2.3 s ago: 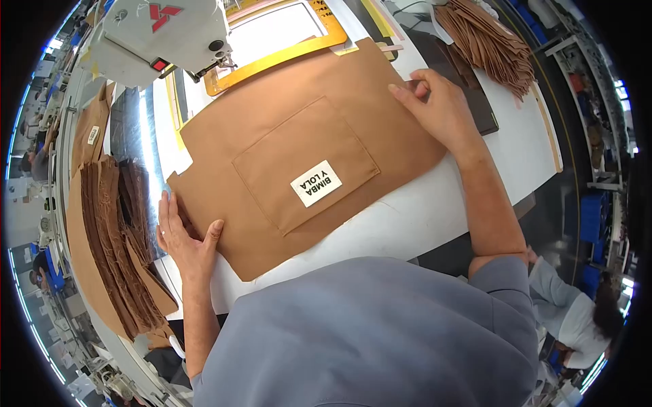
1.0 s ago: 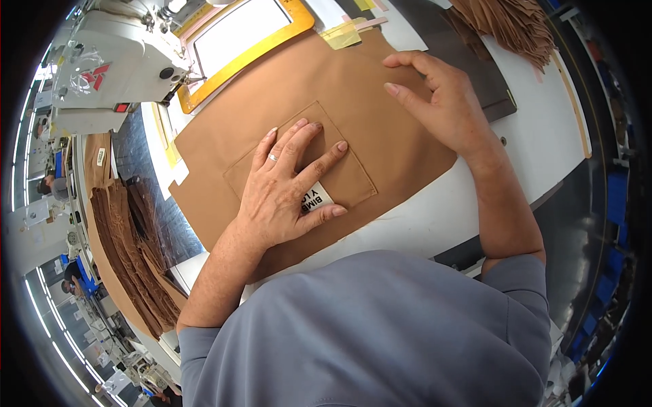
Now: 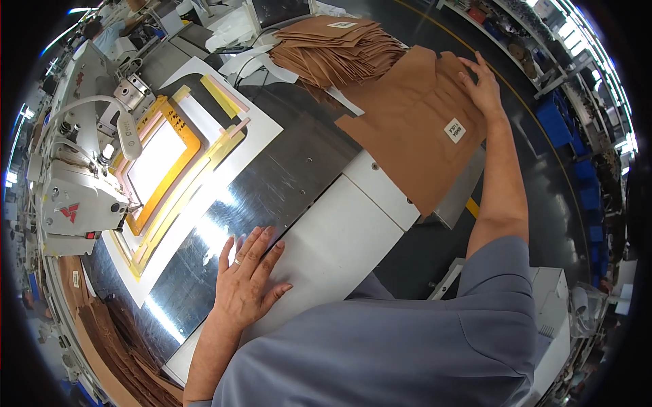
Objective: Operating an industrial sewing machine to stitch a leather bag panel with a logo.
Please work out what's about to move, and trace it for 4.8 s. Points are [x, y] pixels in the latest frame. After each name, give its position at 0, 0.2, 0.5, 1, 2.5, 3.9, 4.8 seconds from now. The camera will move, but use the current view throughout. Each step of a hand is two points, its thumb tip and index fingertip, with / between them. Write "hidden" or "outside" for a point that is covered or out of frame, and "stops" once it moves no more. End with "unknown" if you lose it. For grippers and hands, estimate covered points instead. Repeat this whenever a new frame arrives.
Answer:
white reinforcement strip: hidden hidden hidden [273, 41] [169, 217] [180, 190] [181, 190]
left hand: [292, 288]/[280, 244] [274, 282]/[258, 242] [239, 284]/[215, 252] [244, 280]/[217, 248] [164, 247]/[161, 230] [183, 230]/[159, 221] [190, 223]/[161, 224]
right hand: [461, 74]/[460, 58] [420, 84]/[422, 68] [407, 61]/[411, 47] [275, 66]/[282, 60] [197, 183]/[190, 182] [212, 188]/[205, 157] [213, 192]/[213, 151]

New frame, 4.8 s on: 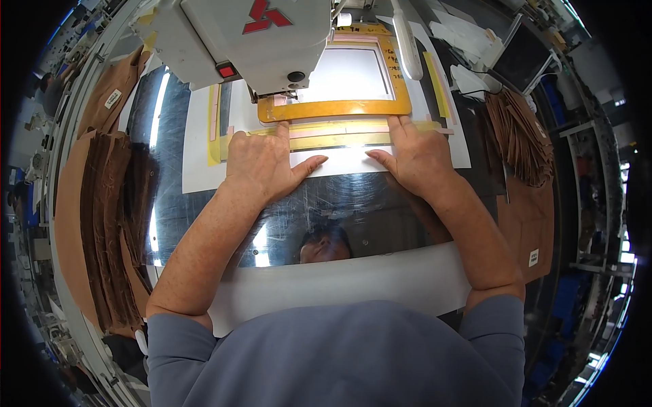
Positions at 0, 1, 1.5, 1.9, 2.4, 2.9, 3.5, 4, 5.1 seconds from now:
plain brown bag panel: [69, 229] [69, 229] [69, 229] [67, 243] [69, 241] [65, 236] [290, 245] [308, 249] [321, 222]
left hand: [322, 158]/[277, 128] [337, 167]/[284, 130] [231, 177]/[201, 155] [80, 189]/[78, 192] [79, 187]/[79, 191] [40, 200]/[44, 190] [265, 236]/[245, 197] [232, 237]/[220, 214] [231, 153]/[224, 137]
right hand: [368, 153]/[393, 119] [359, 149]/[398, 120] [424, 161]/[439, 133] [428, 160]/[434, 135] [431, 162]/[433, 137] [432, 167]/[432, 147] [387, 176]/[387, 169] [370, 199]/[383, 191] [407, 166]/[407, 143]

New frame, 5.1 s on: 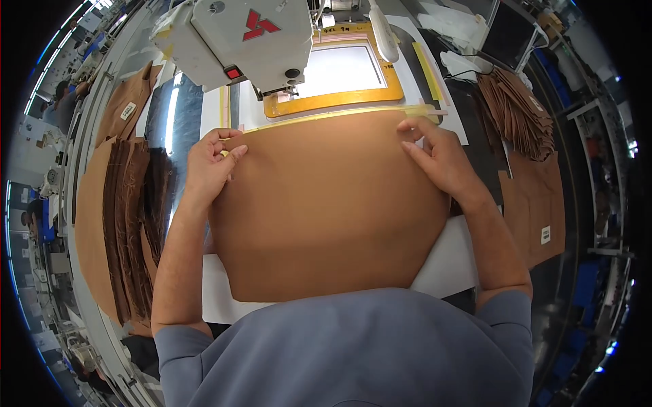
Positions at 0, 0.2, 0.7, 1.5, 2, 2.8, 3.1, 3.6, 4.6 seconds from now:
plain brown bag panel: [328, 203] [340, 194] [338, 144] [333, 86] [330, 89] [334, 87] [332, 86] [336, 82] [339, 82]
left hand: [243, 149]/[237, 135] [261, 129]/[255, 134] [248, 80]/[244, 75] [270, 159]/[243, 118] [268, 157]/[235, 121] [272, 166]/[248, 123] [270, 162]/[243, 122] [263, 163]/[243, 124] [250, 164]/[231, 129]
right hand: [405, 148]/[403, 127] [418, 131]/[415, 117] [406, 75]/[406, 69] [433, 117]/[435, 90] [414, 108]/[418, 79] [418, 130]/[420, 95] [414, 129]/[417, 92] [418, 138]/[426, 102] [424, 134]/[436, 100]

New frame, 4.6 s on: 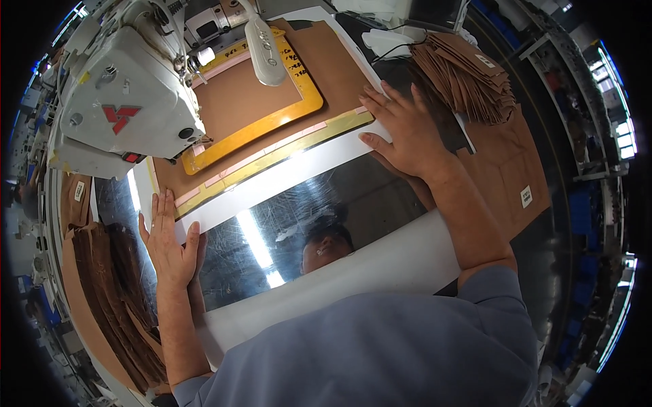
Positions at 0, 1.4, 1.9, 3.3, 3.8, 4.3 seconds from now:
brown pocket piece with logo label: [475, 59] [475, 59] [475, 59] [468, 51] [468, 53] [547, 98]
right hand: [360, 135]/[367, 92] [374, 131]/[373, 95] [377, 115]/[381, 89] [483, 63]/[484, 70] [475, 66]/[475, 71] [492, 106]/[494, 99]

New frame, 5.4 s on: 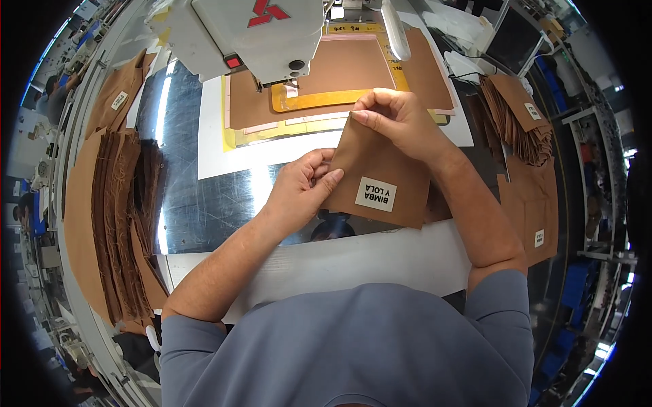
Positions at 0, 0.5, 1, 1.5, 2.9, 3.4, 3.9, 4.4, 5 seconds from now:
brown pocket piece with logo label: [379, 171] [374, 101] [340, 74] [334, 70] [322, 76] stops
left hand: [340, 171]/[343, 154] [332, 141]/[331, 141] [306, 123]/[306, 106] [302, 124]/[294, 100] [278, 48]/[275, 40] [282, 42]/[280, 38] [268, 39]/[270, 38] [277, 36]/[287, 37] [279, 59]/[283, 43]
right hand: [355, 115]/[355, 118] [335, 58]/[336, 57] [294, 38]/[293, 29] [295, 33]/[298, 26] [289, 42]/[291, 41] [292, 43]/[293, 41] [296, 44]/[297, 41] [297, 47]/[297, 44] [292, 40]/[294, 36]

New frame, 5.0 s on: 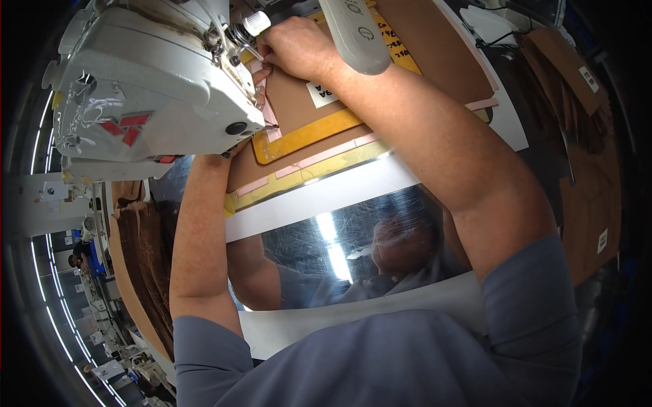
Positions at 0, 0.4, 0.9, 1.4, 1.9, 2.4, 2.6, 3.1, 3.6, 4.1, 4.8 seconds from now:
brown pocket piece with logo label: [311, 90] [314, 89] [311, 96] [312, 101] [309, 106] [306, 108] [305, 107] [304, 110] [314, 108] [362, 48] [357, 48]
left hand: [251, 91]/[249, 68] [247, 100]/[255, 84] [246, 134]/[241, 118] [284, 183]/[273, 152] [313, 172]/[285, 133] [310, 165]/[282, 134] [309, 165]/[280, 136] [319, 164]/[283, 129] [346, 166]/[302, 130] [357, 166]/[314, 124] [350, 163]/[315, 124]
right hand: [266, 55]/[266, 49] [274, 75]/[274, 63] [272, 94]/[276, 77] [276, 106]/[267, 67] [276, 103]/[273, 67] [275, 93]/[271, 71] [275, 91]/[271, 74] [276, 102]/[271, 72] [282, 98]/[276, 70] [287, 98]/[280, 67] [285, 96]/[281, 65]

